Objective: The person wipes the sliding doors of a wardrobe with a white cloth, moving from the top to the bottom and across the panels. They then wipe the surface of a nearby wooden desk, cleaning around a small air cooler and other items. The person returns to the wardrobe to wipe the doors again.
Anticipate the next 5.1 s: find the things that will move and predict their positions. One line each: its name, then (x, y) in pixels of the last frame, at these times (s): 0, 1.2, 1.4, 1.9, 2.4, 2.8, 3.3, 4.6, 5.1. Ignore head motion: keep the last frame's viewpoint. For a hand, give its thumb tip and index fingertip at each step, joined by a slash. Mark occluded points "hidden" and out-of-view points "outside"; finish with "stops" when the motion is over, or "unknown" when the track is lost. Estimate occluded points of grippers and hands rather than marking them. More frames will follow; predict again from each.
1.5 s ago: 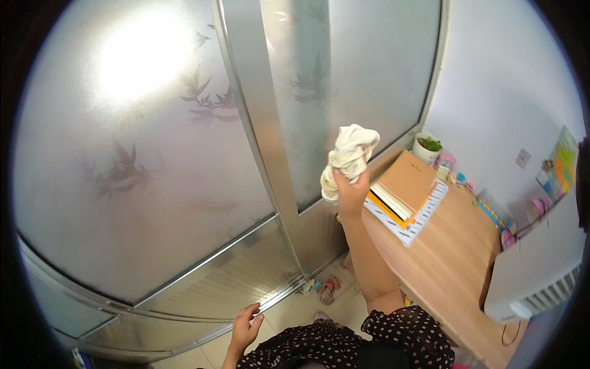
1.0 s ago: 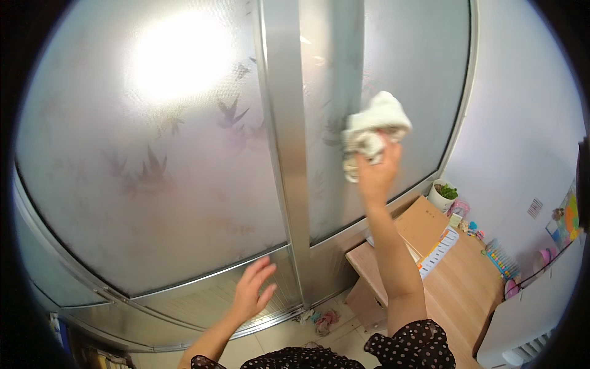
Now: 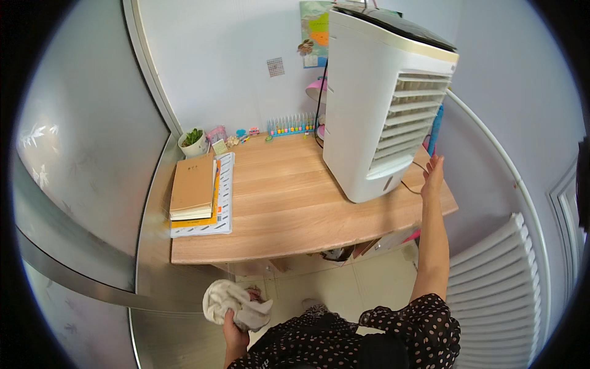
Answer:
white cloth: (234, 305) (230, 240) (102, 295) (119, 295) hidden hidden hidden (99, 230) (56, 93)
left hand: (227, 309)/(232, 299) (242, 245)/(215, 235) (124, 302)/(93, 299) (135, 298)/(133, 290) unknown
right hand: (442, 157)/(435, 156) (350, 237)/(350, 237) (288, 246)/(284, 241) (239, 236)/(237, 230) (238, 233)/(237, 229) (238, 236)/(237, 231) (240, 236)/(238, 231) (272, 200)/(272, 191) (269, 198)/(272, 188)

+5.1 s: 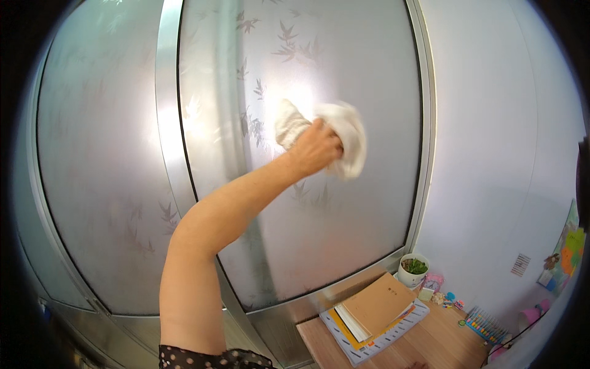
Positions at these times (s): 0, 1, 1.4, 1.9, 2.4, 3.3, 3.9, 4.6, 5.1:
white cloth: (327, 137) (343, 43) (385, 80) (404, 184) (373, 204) (371, 145) (402, 237) (280, 278) (283, 218)
left hand: (322, 139)/(329, 134) (367, 53)/(365, 50) (411, 90)/(411, 85) (411, 190)/(411, 187) (367, 205)/(371, 199) (367, 162)/(373, 156) (398, 245)/(397, 244) (275, 298)/(279, 293) (276, 231)/(284, 220)

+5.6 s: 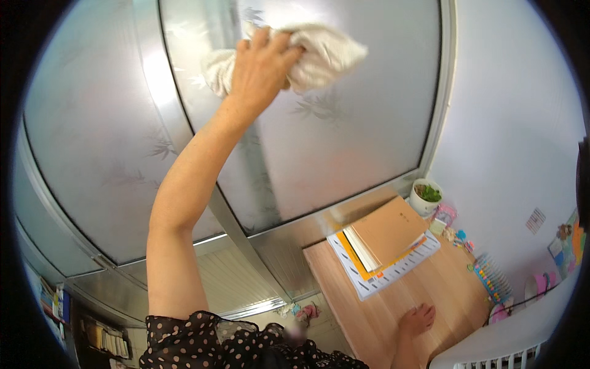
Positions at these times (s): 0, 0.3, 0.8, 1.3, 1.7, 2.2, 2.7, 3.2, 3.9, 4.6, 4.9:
white cloth: (295, 57) (271, 170) (252, 239) (290, 242) (389, 185) (287, 244) (287, 310) (265, 286) (190, 188) (167, 172) (167, 188)
left hand: (288, 69)/(302, 51) (264, 176)/(272, 173) (251, 248)/(253, 245) (289, 250)/(292, 247) (387, 189)/(387, 188) (290, 252)/(289, 252) (283, 309)/(285, 303) (234, 311)/(246, 309) (188, 342)/(193, 344) (96, 247)/(85, 246) (104, 244)/(89, 245)
right hand: (416, 312)/(426, 306) (420, 310)/(428, 305) (415, 309)/(424, 303) (413, 311)/(423, 305) (412, 314)/(423, 308) (418, 314)/(427, 306) (336, 309)/(346, 292) (270, 280)/(272, 263) (205, 191)/(180, 181) (183, 176)/(161, 158) (173, 194)/(161, 185)

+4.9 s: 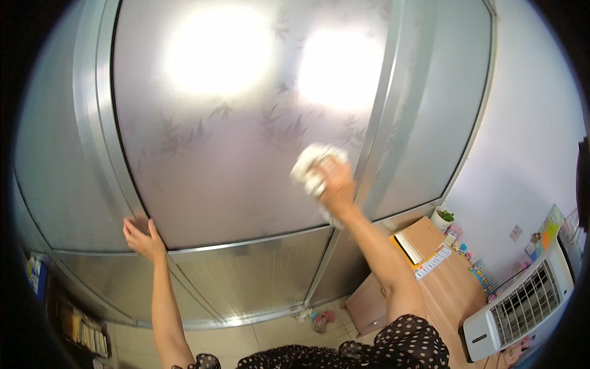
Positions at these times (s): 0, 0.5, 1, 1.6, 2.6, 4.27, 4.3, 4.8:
white cloth: (318, 173) (336, 72) (350, 12) outside (194, 248) (369, 247) (355, 257) (329, 270)
left hand: (149, 221)/(124, 218) (149, 227)/(126, 222) (148, 228)/(124, 222) (154, 231)/(126, 226) outside (262, 365)/(255, 363) (263, 365)/(255, 363) outside/(270, 366)
right hand: (318, 180)/(316, 168) (326, 69)/(339, 50) (346, 6)/outside outside (209, 247)/(198, 244) (363, 245)/(369, 245) (353, 251)/(362, 251) (328, 263)/(334, 264)

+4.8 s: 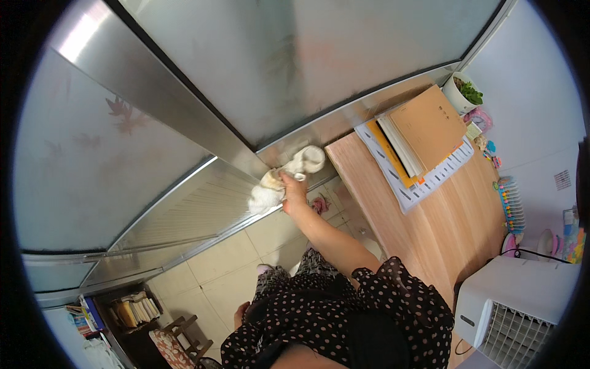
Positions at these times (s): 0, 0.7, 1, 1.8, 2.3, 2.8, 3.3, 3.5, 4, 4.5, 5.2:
white cloth: (286, 178) (273, 206) (255, 228) (187, 209) (180, 213) (165, 225) (156, 247) (138, 244) (223, 257) (167, 249) (132, 241)
left hand: (252, 310)/(246, 302) (252, 295)/(246, 288) (260, 230)/(237, 206) (181, 212)/(181, 223) (168, 219)/(170, 218) (153, 230)/(153, 233) (150, 249)/(146, 251) (146, 239)/(140, 248) (217, 259)/(217, 250) (259, 318)/(256, 309) (288, 294)/(292, 289)
right hand: (280, 172)/(296, 163) (266, 209)/(267, 198) (250, 216)/(242, 213) (144, 98)/(113, 95) (165, 69)/(136, 85) (176, 58)/(149, 66) (176, 58)/(154, 59) (156, 72)/(148, 59) (219, 217)/(191, 206) (180, 252)/(164, 247) (147, 242)/(137, 246)

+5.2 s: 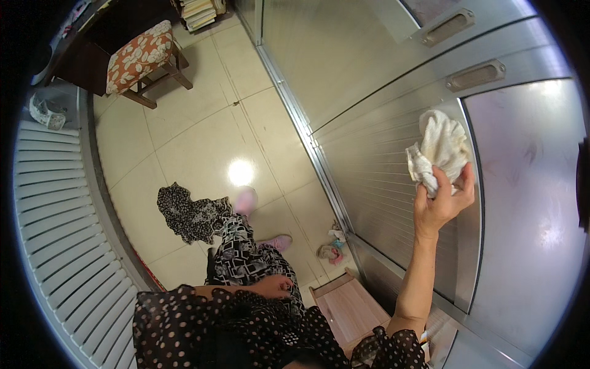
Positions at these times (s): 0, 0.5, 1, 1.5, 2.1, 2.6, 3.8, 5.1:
white cloth: (439, 150) (442, 128) (403, 124) (411, 158) (457, 231) (458, 277) (406, 306) (373, 276)
left hand: (289, 293)/(289, 288) (274, 294)/(273, 292) (353, 107)/(354, 86) (367, 128)/(354, 91) (365, 119)/(350, 83) (361, 109)/(348, 79) (357, 88)/(343, 56) (358, 82)/(343, 52)
right hand: (429, 181)/(436, 169) (433, 153)/(434, 145) (401, 143)/(404, 138) (414, 177)/(415, 176) (439, 230)/(444, 232) (443, 278)/(450, 284) (406, 296)/(410, 309) (377, 274)/(380, 281)

